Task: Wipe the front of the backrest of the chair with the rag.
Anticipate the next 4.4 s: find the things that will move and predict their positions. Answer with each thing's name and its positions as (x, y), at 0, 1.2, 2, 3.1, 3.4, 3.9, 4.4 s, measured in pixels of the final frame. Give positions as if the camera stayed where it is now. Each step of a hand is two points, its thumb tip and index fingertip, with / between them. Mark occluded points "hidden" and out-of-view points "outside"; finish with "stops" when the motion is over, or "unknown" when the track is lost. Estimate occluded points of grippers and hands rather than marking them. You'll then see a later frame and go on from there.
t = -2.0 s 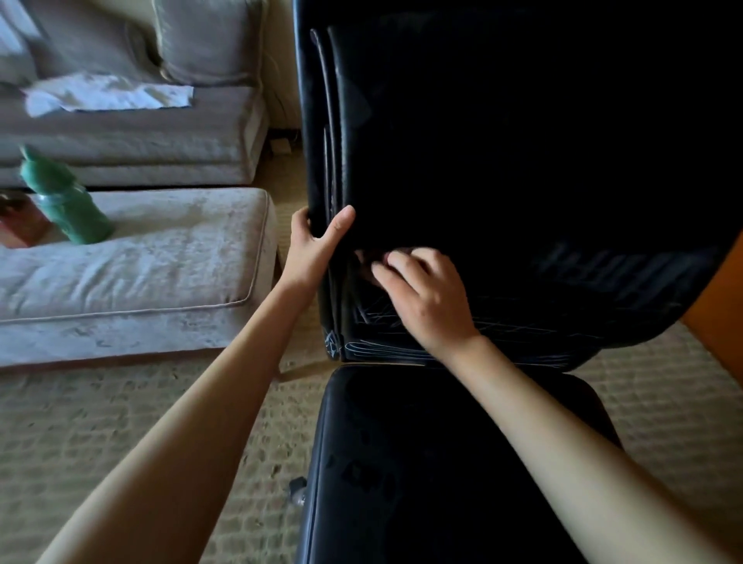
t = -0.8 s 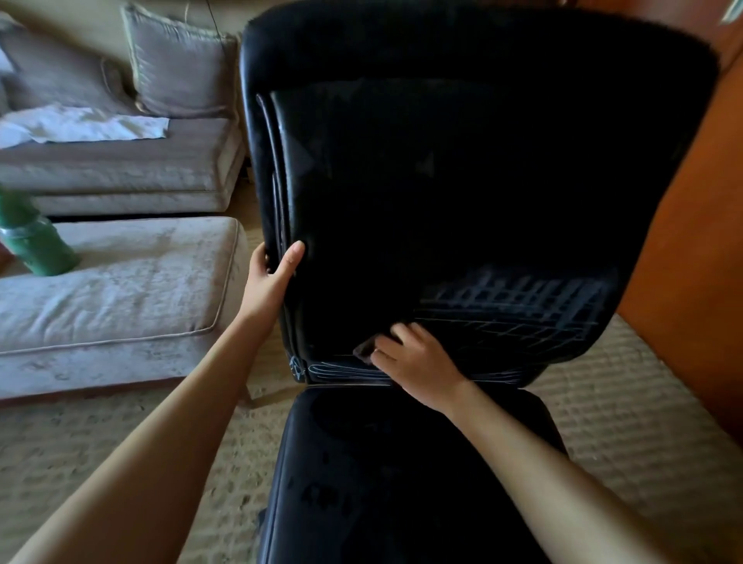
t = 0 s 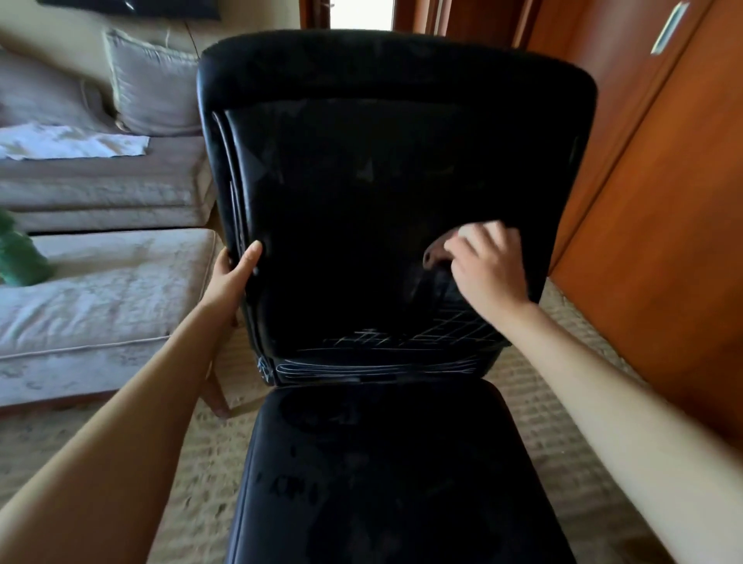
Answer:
small brown rag: (443, 248) (483, 232) (505, 272) (514, 299) (460, 359) (448, 337) (419, 334)
left hand: (259, 242)/(257, 242) (396, 269)/(399, 189) (397, 264)/(399, 188) (390, 265)/(390, 192) stops
right hand: (467, 253)/(457, 250) (509, 231)/(499, 237) (527, 275)/(519, 284) (528, 315)/(528, 308) (476, 367)/(476, 363) (437, 344)/(445, 347) (418, 348)/(424, 343)

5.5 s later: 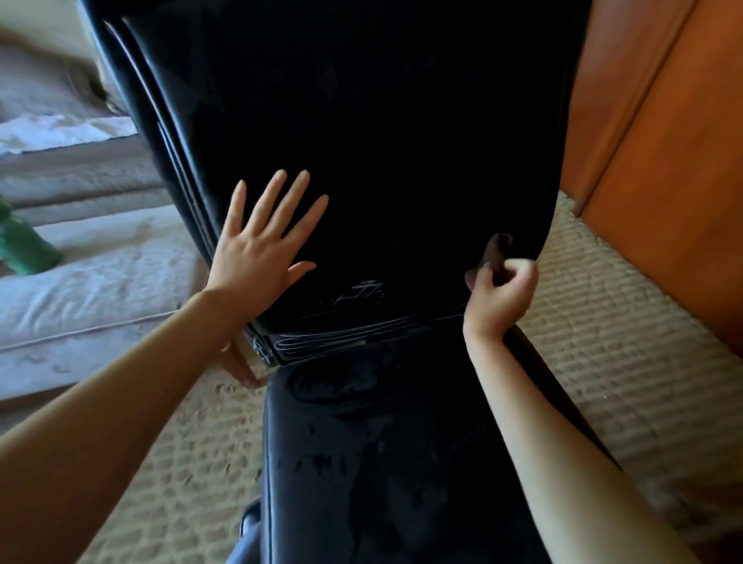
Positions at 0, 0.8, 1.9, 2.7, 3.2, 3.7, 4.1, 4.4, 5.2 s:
small brown rag: (493, 262) (310, 316) (307, 364) (255, 373) (284, 358) (316, 352) (341, 347) (359, 343) (498, 280)
black leather office chair: (383, 250) (383, 250) (390, 249) (392, 255) (391, 256) (400, 253) (398, 253) (398, 247) (345, 257)
left hand: (308, 260)/(318, 191) (247, 286)/(238, 222) (239, 334)/(202, 307) (217, 370)/(223, 314) (215, 365)/(222, 313) (219, 358)/(229, 307) (221, 360)/(227, 307) (251, 353)/(235, 299) (347, 294)/(329, 315)
right hand: (490, 270)/(497, 267) (305, 325)/(307, 323) (318, 357)/(324, 352) (261, 360)/(265, 363) (289, 355)/(287, 362) unknown

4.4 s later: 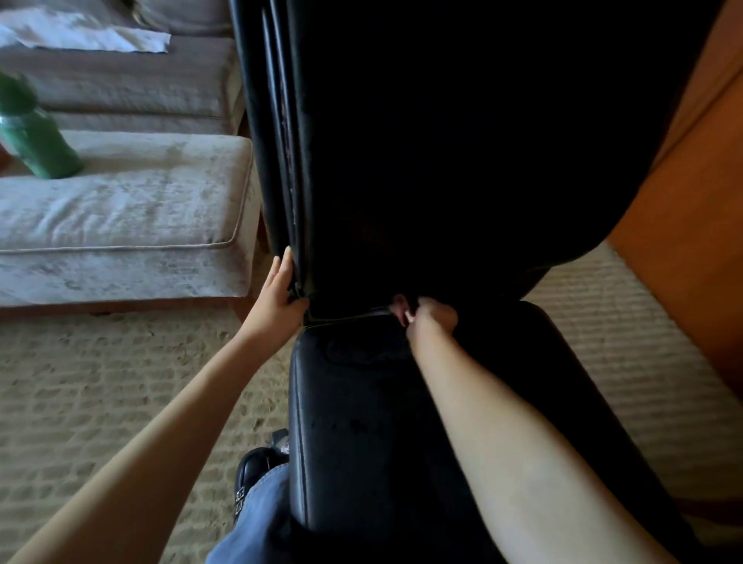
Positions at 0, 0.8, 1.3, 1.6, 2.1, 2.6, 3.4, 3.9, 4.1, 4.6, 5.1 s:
small brown rag: (403, 309) (549, 271) (483, 296) (538, 262) (518, 261) (479, 296) (448, 292) (468, 278) (406, 304) (469, 278) (345, 340)
black leather office chair: (447, 221) (422, 220) (418, 225) (417, 221) (415, 223) (412, 225) (391, 233) (374, 239) (365, 242) (393, 235) (396, 236)
left hand: (302, 299)/(292, 240) (410, 255)/(378, 276) (411, 255)/(366, 278) (410, 255)/(367, 282) (409, 259)/(371, 287) (409, 267)/(379, 290) (407, 270)/(394, 288) (393, 274)/(383, 290) (388, 275)/(388, 291) (324, 316)/(335, 330) (309, 318)/(315, 344)
right hand: (416, 299)/(416, 296) (546, 275)/(547, 270) (489, 293)/(494, 287) (526, 262)/(533, 260) (522, 267)/(527, 258) (481, 292)/(486, 285) (440, 299)/(446, 291) (461, 286)/(464, 281) (397, 309)/(401, 303) (459, 289)/(465, 283) (337, 343)/(341, 338)

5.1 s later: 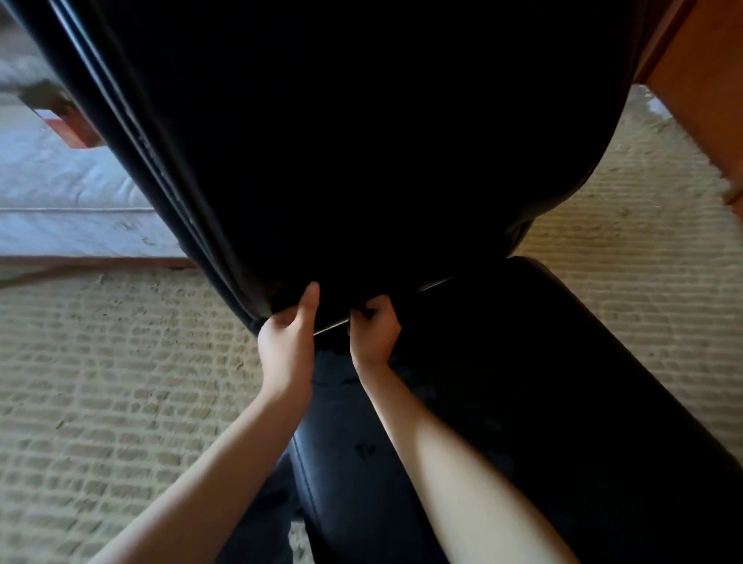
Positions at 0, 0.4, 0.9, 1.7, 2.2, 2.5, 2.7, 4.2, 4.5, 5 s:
small brown rag: (363, 309) (376, 300) (258, 344) (28, 119) (239, 279) (223, 267) (253, 211) (247, 318) (261, 334) (191, 296)
black leather office chair: (406, 198) (399, 201) (371, 172) (372, 178) (396, 174) (413, 179) (408, 186) (306, 232) (299, 235) (293, 242)
left hand: (310, 282)/(317, 309) (272, 299)/(272, 334) (241, 345)/(247, 349) (32, 130)/(52, 106) (252, 319)/(254, 278) (225, 293)/(212, 255) (262, 253)/(243, 207) (256, 327)/(244, 313) (269, 343)/(257, 333) (181, 289)/(186, 283)
right hand: (357, 311)/(358, 307) (370, 306)/(375, 299) (254, 349)/(257, 351) outside (198, 137)/(180, 102) (257, 162)/(242, 135) (250, 171)/(240, 150) (180, 224)/(169, 156) (171, 218)/(165, 150) (153, 229)/(160, 157)

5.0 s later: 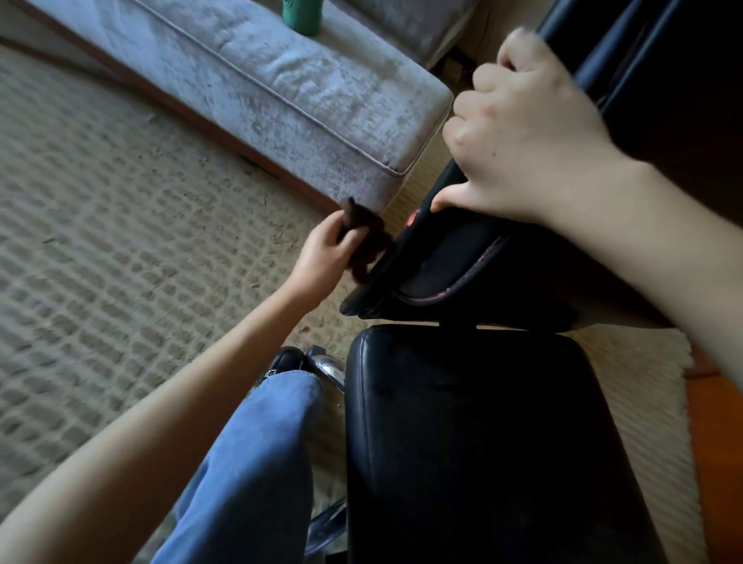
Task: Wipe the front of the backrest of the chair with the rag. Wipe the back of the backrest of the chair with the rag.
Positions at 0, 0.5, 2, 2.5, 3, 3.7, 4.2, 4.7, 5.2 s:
small brown rag: (366, 237) (347, 289) (687, 99) outside outside outside outside outside outside
black leather office chair: (534, 267) (533, 261) (686, 353) outside outside (702, 430) outside (714, 476) (689, 481)
left hand: (361, 226)/(368, 224) (353, 277)/(357, 291) (693, 126)/(680, 88) outside outside/(713, 544) outside/(523, 562) outside outside/(570, 556) outside/(573, 548)
right hand: (434, 183)/(489, 131) (437, 192)/(488, 139) outside outside outside outside outside outside outside

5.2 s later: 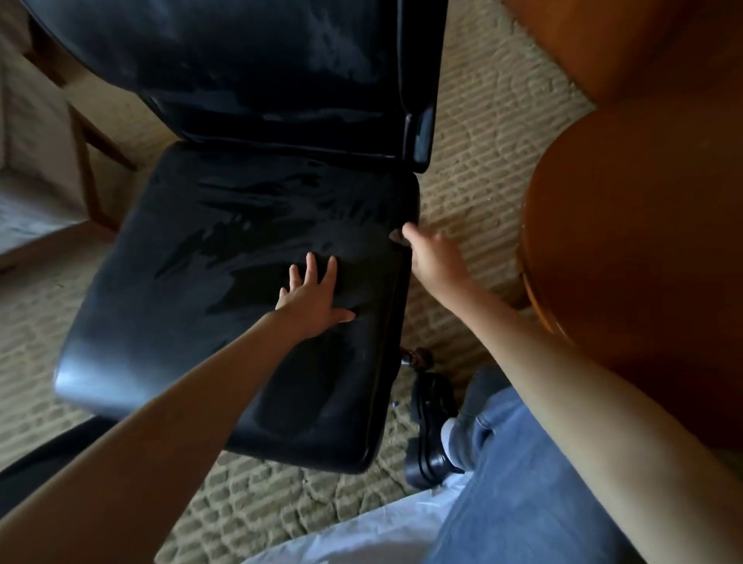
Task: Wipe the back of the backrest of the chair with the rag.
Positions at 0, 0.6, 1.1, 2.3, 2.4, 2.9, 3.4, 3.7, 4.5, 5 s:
small brown rag: (402, 237) (315, 508) (328, 403) (304, 503) (313, 451) (569, 43) hidden (427, 58) outside outside
black leather office chair: (284, 134) (301, 166) (277, 194) (281, 164) (289, 145) (301, 124) (276, 79) (276, 79) outside (313, 27)
left hand: (352, 312)/(331, 255) (331, 338)/(320, 272) (329, 344)/(320, 276) (325, 342)/(318, 277) (323, 344)/(316, 281) (306, 316)/(291, 247) outside outside unknown
right hand: (417, 244)/(405, 238) (343, 493)/(314, 490) (347, 428)/(337, 425) (316, 513)/(305, 504) (318, 448)/(317, 435) outside unknown

